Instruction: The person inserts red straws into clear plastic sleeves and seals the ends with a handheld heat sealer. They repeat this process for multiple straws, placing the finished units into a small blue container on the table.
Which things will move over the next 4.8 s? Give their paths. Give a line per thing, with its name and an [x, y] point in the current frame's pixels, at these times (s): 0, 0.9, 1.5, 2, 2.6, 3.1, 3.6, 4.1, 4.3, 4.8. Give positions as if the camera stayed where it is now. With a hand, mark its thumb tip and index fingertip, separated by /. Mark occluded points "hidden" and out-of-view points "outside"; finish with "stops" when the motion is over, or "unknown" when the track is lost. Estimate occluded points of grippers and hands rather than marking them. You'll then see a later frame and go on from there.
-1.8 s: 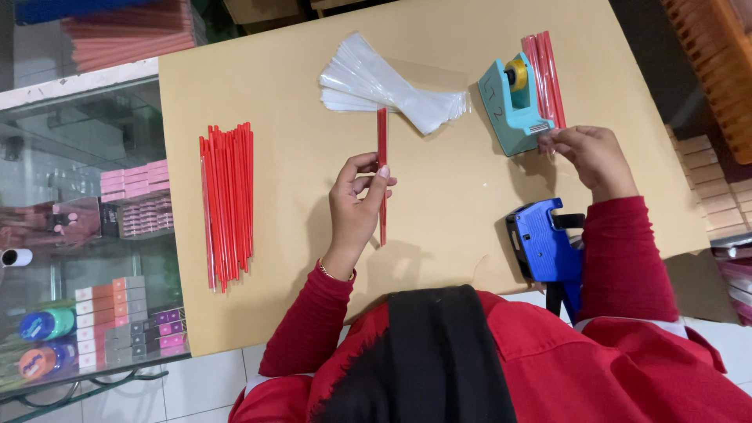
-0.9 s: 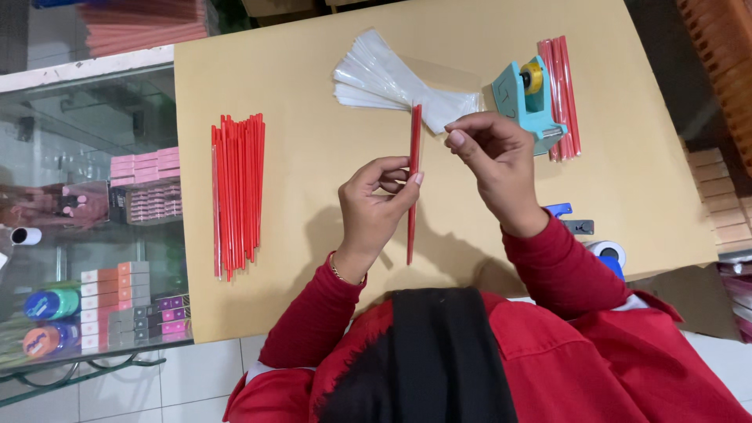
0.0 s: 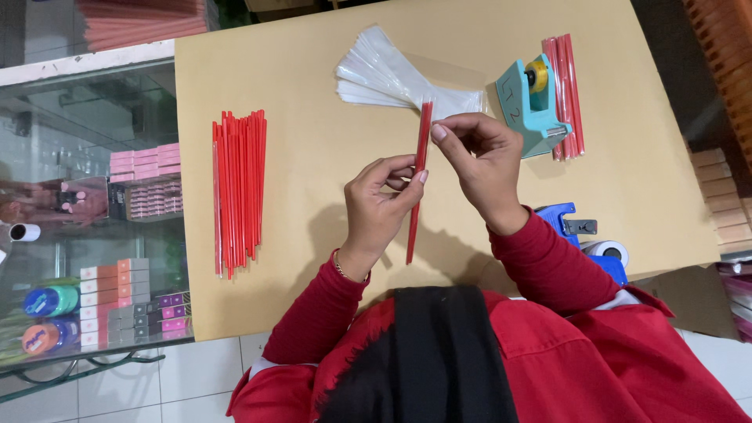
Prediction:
red straws in a clear plastic sleeve: [418, 182] [422, 191] [419, 187] [426, 185] [407, 161] [403, 155] [421, 164] [425, 173] stops
left hand: [420, 175]/[416, 158] [427, 178]/[426, 162] [422, 174]/[419, 166] [408, 157]/[401, 144] [400, 152]/[398, 147] [391, 147]/[387, 135] [391, 160]/[388, 157] [391, 170]/[389, 168] [390, 168]/[389, 164] [384, 172]/[384, 170]
right hand: [431, 125]/[435, 123] [440, 117]/[479, 67] [417, 152]/[469, 69] [410, 178]/[418, 130] [414, 153]/[415, 154] [409, 151]/[412, 151] [408, 162]/[414, 162] [410, 165]/[414, 166] [413, 164]/[418, 165] [404, 169]/[411, 173]

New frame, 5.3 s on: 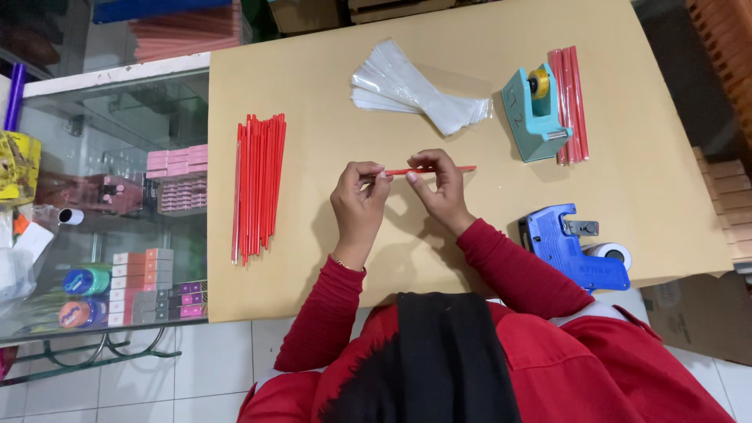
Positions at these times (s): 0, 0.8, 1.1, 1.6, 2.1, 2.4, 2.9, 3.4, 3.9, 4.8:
red straws in a clear plastic sleeve: [425, 170] [418, 181] [415, 180] [385, 177] [388, 160] [394, 145] [403, 151] [405, 151] [405, 151] [442, 165]
left hand: [379, 174]/[378, 174] [388, 190]/[372, 181] [378, 182]/[355, 169] [345, 160]/[329, 137] [377, 146]/[372, 132] [388, 142]/[375, 117] [408, 150]/[399, 134] [403, 138]/[403, 136] [405, 139]/[404, 134] [447, 165]/[438, 133]
right hand: [407, 172]/[415, 157] [389, 187]/[393, 173] [387, 185]/[392, 173] [385, 175]/[379, 171] [408, 182]/[400, 171] [419, 191]/[400, 184] [432, 202]/[403, 214] [435, 201]/[405, 210] [448, 157]/[439, 150] [450, 138]/[453, 128]

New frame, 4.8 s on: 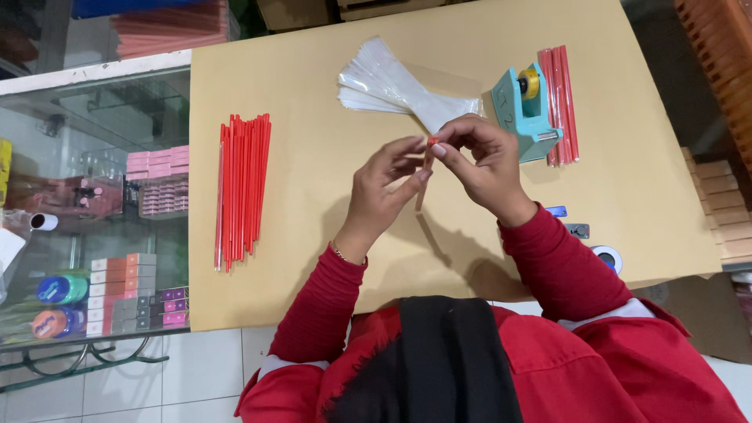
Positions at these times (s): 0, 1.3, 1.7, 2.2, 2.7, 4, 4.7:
red straws in a clear plastic sleeve: [425, 173] [412, 168] [410, 168] [410, 173] [408, 172] [406, 165] [402, 161]
left hand: [430, 172]/[421, 139] [418, 150]/[414, 148] [415, 147]/[414, 143] [413, 151]/[419, 150] [414, 151]/[413, 145] [407, 141]/[407, 134] [405, 139]/[405, 131]
right hand: [433, 145]/[436, 134] [426, 147]/[431, 139] [419, 146]/[427, 140] [421, 149]/[426, 144] [424, 140]/[426, 141] [419, 137]/[421, 130] [423, 119]/[414, 132]

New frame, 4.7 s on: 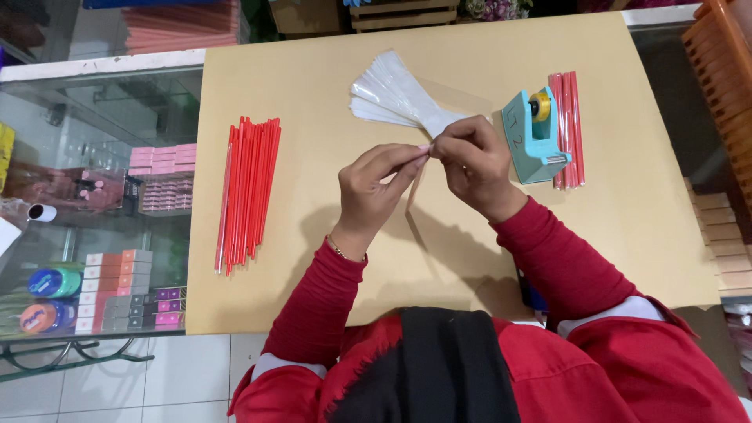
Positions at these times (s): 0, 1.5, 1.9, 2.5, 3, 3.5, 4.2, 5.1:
red straws in a clear plastic sleeve: [418, 177] [419, 179] [420, 176] [419, 177] [421, 179] [425, 178] [426, 180] [434, 179]
left hand: [424, 157]/[425, 149] [413, 152]/[421, 149] [413, 150]/[418, 148] [417, 156]/[425, 156] [424, 158]/[430, 155] [427, 163]/[435, 161] [432, 165]/[438, 166] [438, 166]/[437, 161]
right hand: [442, 138]/[432, 150] [568, 152]/[561, 160] [562, 167]/[558, 173] [553, 167]/[551, 173] [468, 165]/[465, 161] [443, 151]/[441, 111] [445, 153]/[439, 140] [454, 150]/[446, 139]

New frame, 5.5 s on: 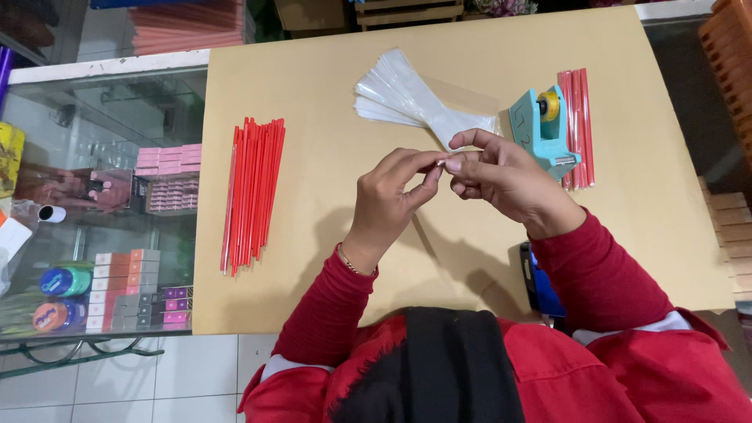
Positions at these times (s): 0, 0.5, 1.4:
red straws in a clear plastic sleeve: [431, 180] [435, 176] [418, 192]
left hand: [435, 164]/[444, 157] [428, 171]/[447, 149] [423, 164]/[427, 158]
right hand: [454, 169]/[451, 149] [448, 159]/[463, 139] [424, 168]/[421, 157]

